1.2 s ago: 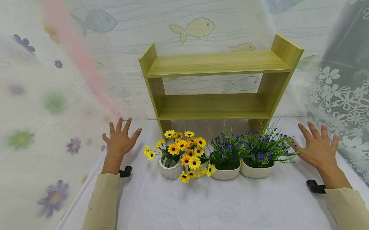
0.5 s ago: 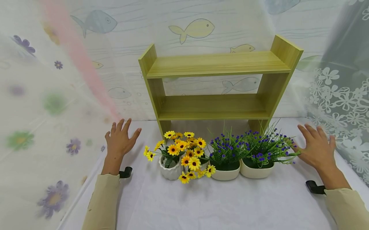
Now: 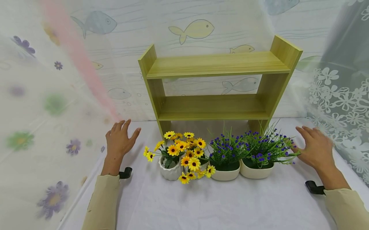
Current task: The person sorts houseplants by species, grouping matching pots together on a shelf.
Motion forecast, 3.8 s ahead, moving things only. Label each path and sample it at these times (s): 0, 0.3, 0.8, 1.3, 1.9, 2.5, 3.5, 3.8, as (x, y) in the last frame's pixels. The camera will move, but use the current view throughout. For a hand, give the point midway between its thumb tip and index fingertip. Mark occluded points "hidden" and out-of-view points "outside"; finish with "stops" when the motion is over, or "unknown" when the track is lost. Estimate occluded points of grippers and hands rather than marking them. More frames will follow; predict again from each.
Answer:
purple flowers with long leaves in cream oval pot: (257, 161) (257, 161) (257, 161) (257, 161) (257, 161) (258, 162) (259, 115) hidden
left hand: (133, 125) (134, 125) (140, 122) (154, 118) (159, 113) stops
right hand: (293, 137) (292, 138) (290, 141) (288, 155) (274, 166) (268, 170) (275, 118) unknown

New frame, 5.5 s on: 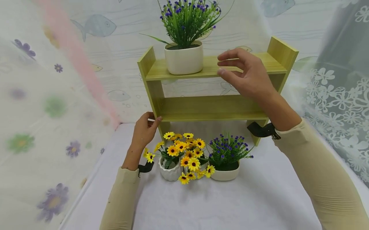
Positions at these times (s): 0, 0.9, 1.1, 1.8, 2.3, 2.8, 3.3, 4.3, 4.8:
purple flowers in cream oval pot: (225, 164) (225, 164) (225, 164) (224, 164) (224, 164) (234, 149) (245, 120) (248, 46) (239, 44)
right hand: (217, 65) (244, 163) (243, 175) (233, 172) (233, 172) (245, 160) (258, 131) (262, 55) (251, 48)

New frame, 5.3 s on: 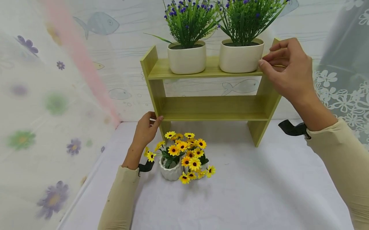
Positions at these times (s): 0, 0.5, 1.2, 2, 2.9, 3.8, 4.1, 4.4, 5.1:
dense yellow daisies in white pot: (195, 162) (195, 162) (195, 162) (196, 162) (197, 159) (193, 127) (192, 115) (189, 106) (187, 101)
right hand: (263, 56) (247, 101) (208, 151) (204, 163) (201, 159) (200, 130) (199, 117) (197, 110) (192, 101)

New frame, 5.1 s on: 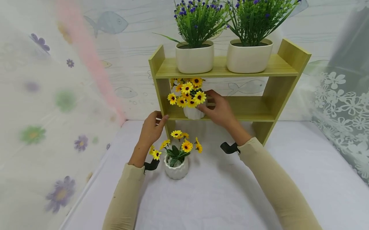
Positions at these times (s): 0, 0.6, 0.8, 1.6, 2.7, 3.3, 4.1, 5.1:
sparse yellow daisies in white ribbed pot: (176, 160) (176, 160) (176, 160) (176, 160) (181, 161) (197, 148) (226, 116) (234, 98)
right hand: (198, 101) (205, 113) (206, 125) (182, 167) (182, 170) (200, 156) (229, 125) (235, 104)

